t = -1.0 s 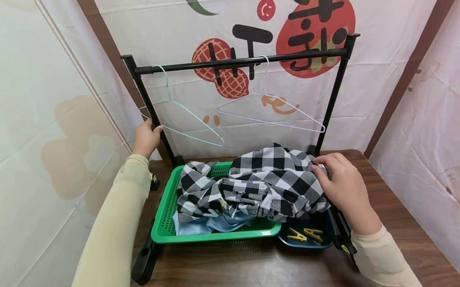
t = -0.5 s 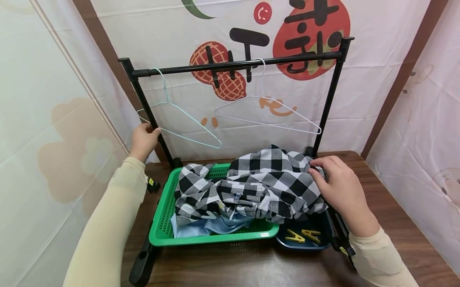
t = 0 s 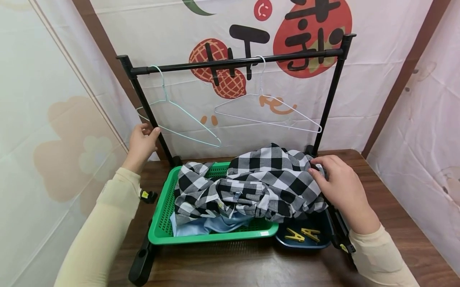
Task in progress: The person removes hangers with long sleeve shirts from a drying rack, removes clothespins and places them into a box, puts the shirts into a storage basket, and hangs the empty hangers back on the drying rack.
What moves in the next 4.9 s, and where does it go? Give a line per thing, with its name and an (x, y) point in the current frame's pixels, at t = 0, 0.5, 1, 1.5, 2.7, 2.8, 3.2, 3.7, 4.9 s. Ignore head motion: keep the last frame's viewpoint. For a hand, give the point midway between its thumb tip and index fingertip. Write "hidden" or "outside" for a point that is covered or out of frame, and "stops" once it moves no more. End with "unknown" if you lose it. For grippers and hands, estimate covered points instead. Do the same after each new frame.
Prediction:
black and white checkered shirt: (251, 185) (251, 185) (251, 185) (251, 186) (251, 189) (250, 189) (249, 188) (230, 177) (231, 182)
left hand: (143, 125) (146, 143) (167, 170) (184, 190) (190, 209) (190, 209) (184, 205) (172, 191) (195, 211)
right hand: (301, 167) (301, 167) (300, 167) (295, 174) (286, 193) (286, 193) (289, 192) (264, 146) (205, 211)

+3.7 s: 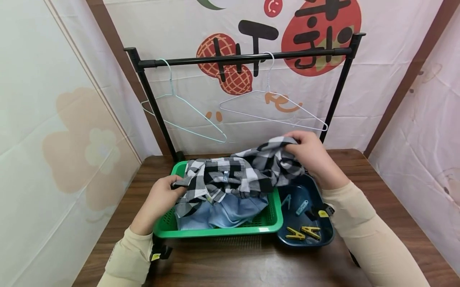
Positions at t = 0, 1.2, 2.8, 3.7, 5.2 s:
black and white checkered shirt: (237, 174) (237, 179) (227, 192) (225, 193) (232, 193)
left hand: (178, 187) (201, 208) unknown
right hand: (272, 144) (211, 207) (245, 155) (226, 171) (240, 165)

